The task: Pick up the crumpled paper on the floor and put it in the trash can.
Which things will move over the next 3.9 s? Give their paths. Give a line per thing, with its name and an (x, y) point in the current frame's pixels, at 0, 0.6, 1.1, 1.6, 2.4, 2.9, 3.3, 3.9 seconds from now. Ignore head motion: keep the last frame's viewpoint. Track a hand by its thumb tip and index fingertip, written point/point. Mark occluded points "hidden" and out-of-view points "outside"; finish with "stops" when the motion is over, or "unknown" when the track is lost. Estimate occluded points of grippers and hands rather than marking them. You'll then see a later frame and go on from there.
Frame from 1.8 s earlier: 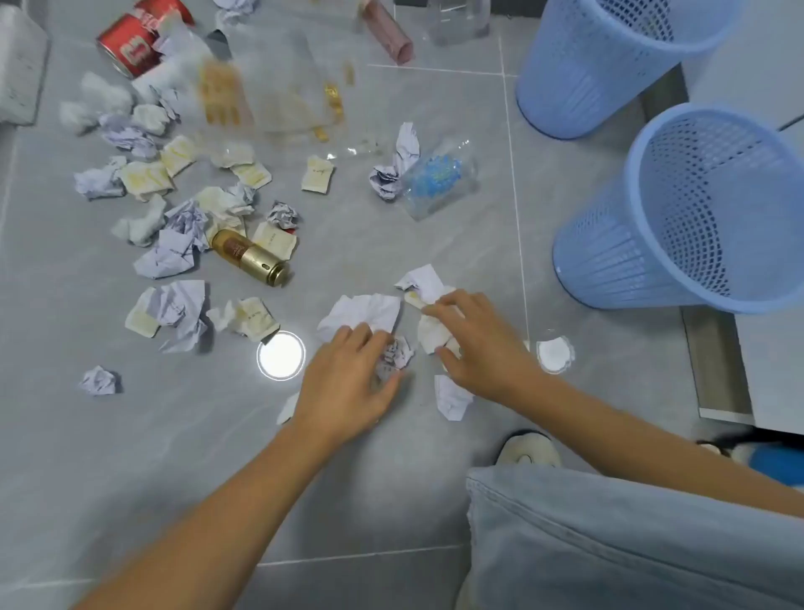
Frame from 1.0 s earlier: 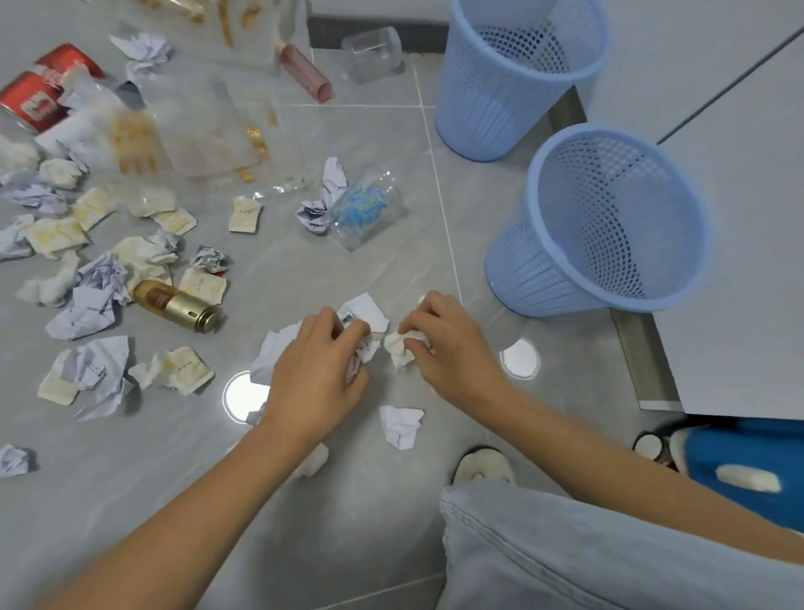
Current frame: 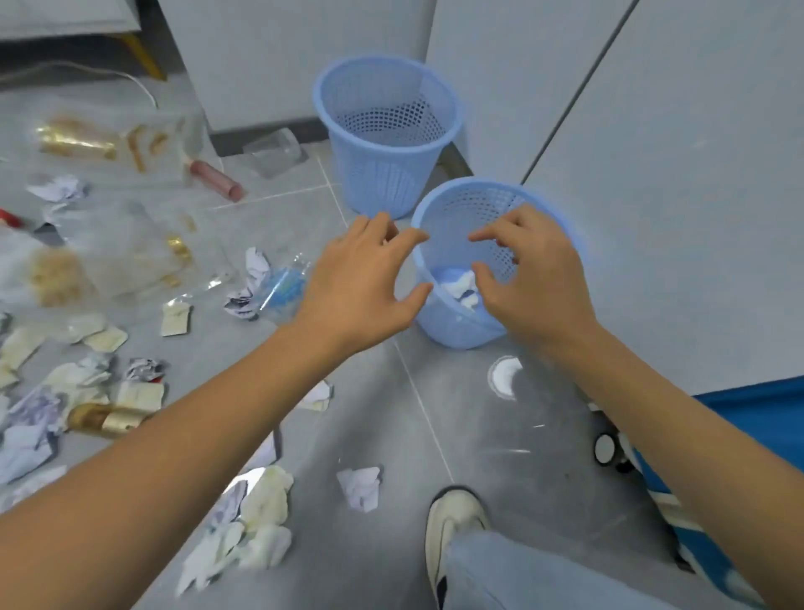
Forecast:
crumpled white paper scrap: (359, 488) (359, 488) (353, 502) (424, 314) hidden hidden hidden hidden
crumpled off-white tissue: (232, 553) (232, 553) (153, 592) (345, 335) hidden hidden hidden hidden
cream paper piece: (265, 497) (265, 497) (265, 497) (265, 497) (265, 497) (265, 497) (267, 504) (359, 321)
cream paper scrap: hidden hidden hidden hidden (250, 521) (250, 521) (254, 530) (322, 358)
left hand: (426, 285)/(419, 238) (291, 593)/(297, 510) (268, 583)/(274, 554) (346, 346)/(363, 332) (318, 343)/(327, 325) (265, 541)/(260, 510) (268, 545)/(262, 522) (317, 367)/(319, 360)
right hand: (480, 263)/(477, 240) (369, 526)/(335, 491) (361, 505)/(342, 493) (407, 322)/(409, 300) (397, 338)/(390, 310) (293, 502)/(263, 487) (292, 499)/(275, 493) (382, 332)/(381, 326)

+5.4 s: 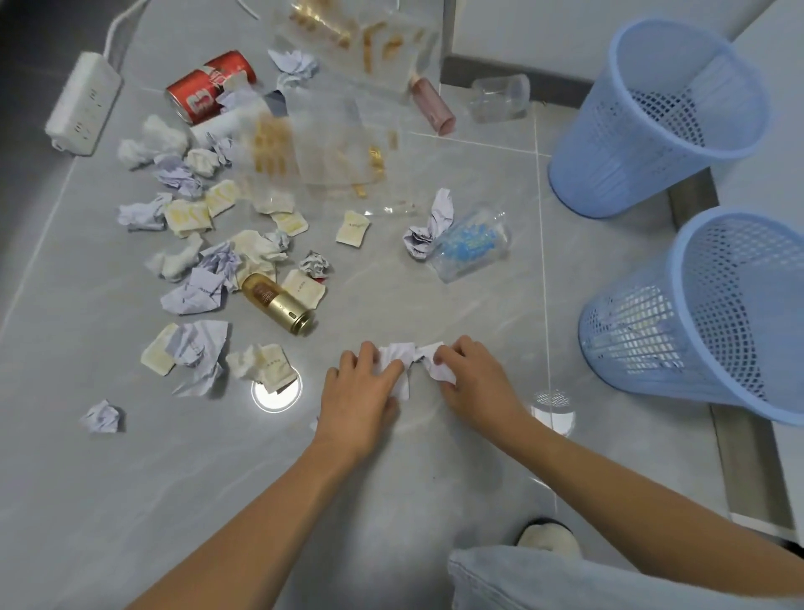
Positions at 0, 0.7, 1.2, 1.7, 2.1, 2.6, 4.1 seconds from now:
large wrinkled white paper: (397, 365) (676, 224) (769, 316) hidden hidden hidden hidden
folded white and cream paper: (436, 362) (753, 280) (750, 358) hidden hidden hidden hidden
small crumpled lavender paper: (336, 417) (336, 417) (336, 417) (336, 417) (336, 417) (355, 399) hidden
crumpled cream paper: (263, 365) (263, 365) (263, 365) (263, 365) (263, 365) (288, 375) hidden
left hand: (386, 409)/(393, 375) (649, 296)/(668, 263) (728, 326)/(752, 286) (313, 373)/(319, 344) (273, 407)/(273, 362) (285, 386)/(284, 380) (430, 296)/(431, 260)
right hand: (441, 378)/(443, 368) (766, 303)/(776, 288) (797, 348)/outside (404, 405)/(395, 375) (349, 465)/(318, 443) (346, 407)/(334, 394) (480, 294)/(484, 263)

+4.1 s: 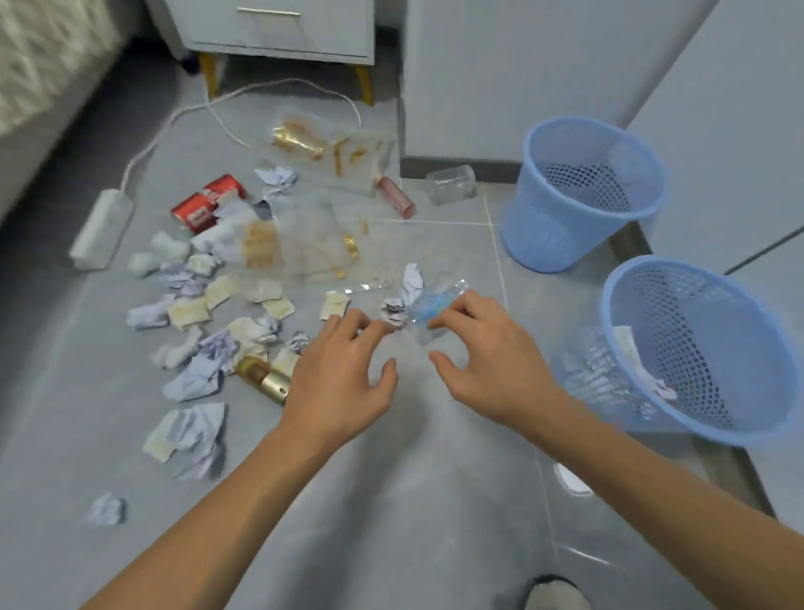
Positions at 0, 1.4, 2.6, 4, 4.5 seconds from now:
large crumpled white paper: (197, 436) (227, 436) (652, 340) hidden hidden
small white paper ball: (106, 509) (169, 458) hidden hidden hidden
flat cream paper piece: (161, 438) (161, 438) (161, 438) (205, 398) (486, 311)
small printed paper ball: (298, 341) (298, 341) (298, 341) (328, 351) (552, 299)
left hand: (392, 361)/(391, 330) (162, 470)/(166, 450) (618, 343)/(626, 310) (211, 412)/(220, 405) (482, 315)/(496, 306)
right hand: (434, 355)/(434, 327) (251, 432)/(230, 423) (683, 348)/(683, 303) (326, 358)/(319, 351) (536, 307)/(543, 285)

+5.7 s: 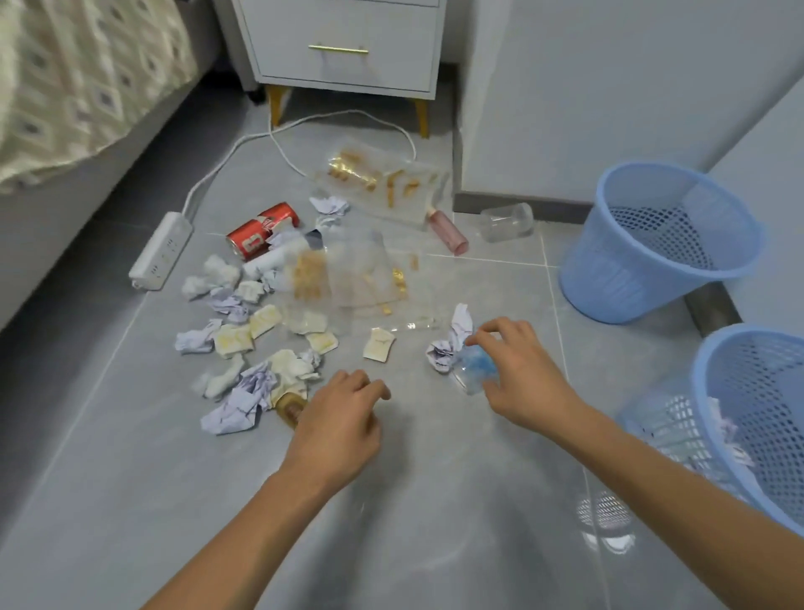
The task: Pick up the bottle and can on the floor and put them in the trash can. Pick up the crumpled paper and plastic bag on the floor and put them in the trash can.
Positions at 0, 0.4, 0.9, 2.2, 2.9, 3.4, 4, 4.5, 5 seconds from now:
gold bottle: (291, 409) (318, 432) (371, 388) outside (658, 221) (717, 173) hidden hidden hidden
clear bottle with blue label: (475, 367) (468, 368) (468, 375) outside (679, 225) (729, 140) hidden hidden hidden
crumpled paper with dark print: (441, 356) (441, 356) (441, 356) (441, 356) (441, 356) (441, 356) (441, 356) (439, 354) (499, 348)
twisted white paper: (461, 323) (461, 323) (461, 323) (461, 323) (461, 323) (461, 323) (461, 323) (491, 336) (532, 354)
left hand: (370, 416)/(388, 398) (313, 454)/(316, 429) (378, 406)/(369, 380) outside (640, 225)/(646, 220) (672, 144)/(656, 127) (434, 316)/(434, 292) (424, 363)/(433, 346) (493, 353)/(503, 337)
right hand: (494, 385)/(469, 347) (497, 387)/(472, 336) (481, 397)/(471, 349) outside (663, 255)/(679, 213) (717, 190)/(718, 168) (510, 319)/(494, 287) (469, 351)/(455, 328) (559, 358)/(546, 350)

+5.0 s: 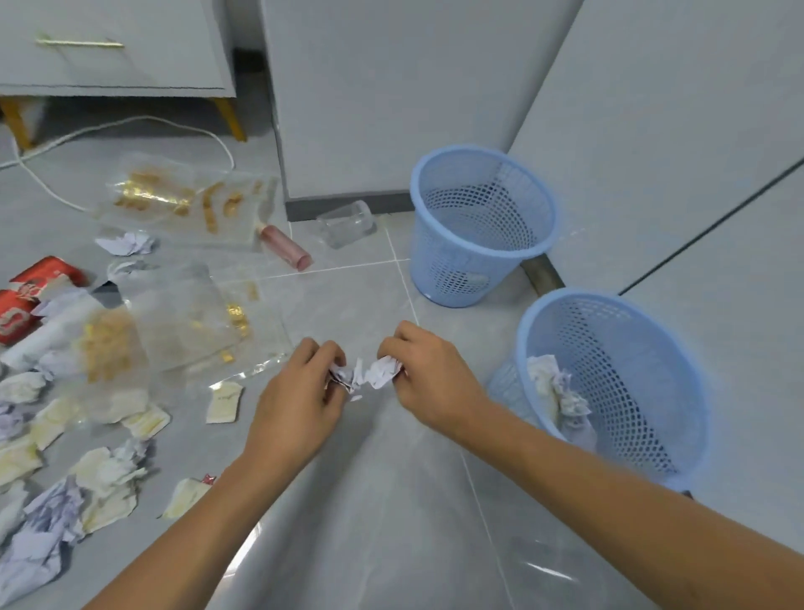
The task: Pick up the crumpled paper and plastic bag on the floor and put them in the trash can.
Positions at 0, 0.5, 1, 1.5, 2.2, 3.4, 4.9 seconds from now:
crumpled paper with dark print: (347, 376) (573, 359) hidden hidden hidden hidden hidden
twisted white paper: (382, 371) (638, 386) hidden hidden hidden hidden hidden
small cream paper square: (224, 402) (224, 402) (224, 402) (224, 402) (248, 445) hidden hidden
crumpled lavender paper: (55, 509) (55, 509) (55, 509) (55, 509) (55, 509) (55, 509) (151, 437)
crumpled cream and white tissue: (109, 467) (109, 467) (109, 467) (109, 467) (109, 467) (109, 467) (232, 389)
left hand: (337, 387)/(342, 369) (573, 352)/(592, 319) (512, 362)/(520, 330) (210, 484)/(197, 449) (191, 518)/(188, 507) (447, 378)/(451, 352) (145, 445)/(141, 441)
right hand: (405, 371)/(391, 367) (651, 399)/(630, 372) (555, 368)/(538, 345) (271, 436)/(242, 411) (271, 445)/(261, 450) (493, 352)/(483, 337) (226, 400)/(211, 397)

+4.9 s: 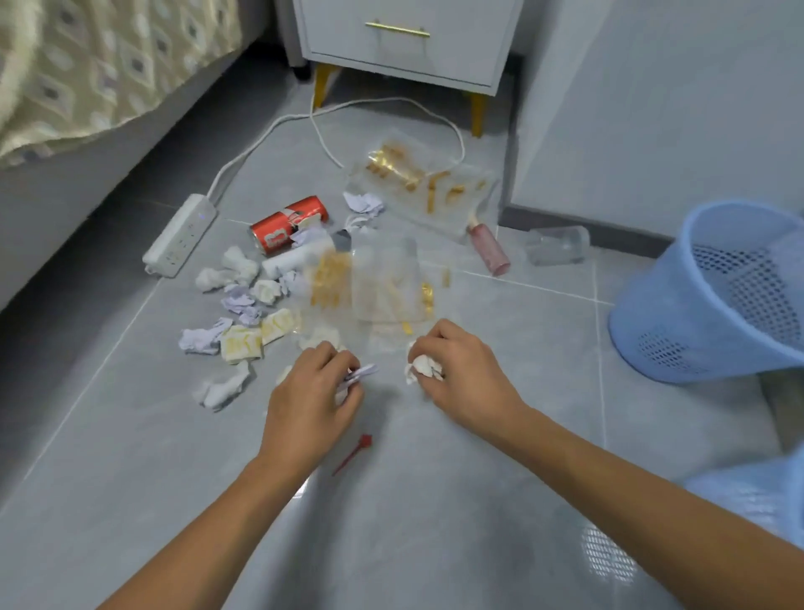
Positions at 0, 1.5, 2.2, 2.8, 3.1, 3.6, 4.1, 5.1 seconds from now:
folded lavender paper: (256, 431) (256, 431) (283, 427) (366, 370) (710, 407) outside hidden hidden
yellow-stained paper scrap: (338, 357) (338, 357) (339, 359) (431, 369) (740, 400) hidden hidden hidden
left hand: (351, 383)/(352, 379) (381, 398)/(379, 388) (318, 437)/(307, 411) (378, 377)/(380, 364) (647, 401)/(667, 377) outside (430, 396)/(432, 389) (312, 412)/(317, 407)
right hand: (423, 375)/(413, 367) (433, 375)/(425, 352) (350, 400)/(333, 374) (427, 377)/(417, 370) (746, 414)/(740, 401) outside (466, 375)/(450, 363) (343, 384)/(340, 382)

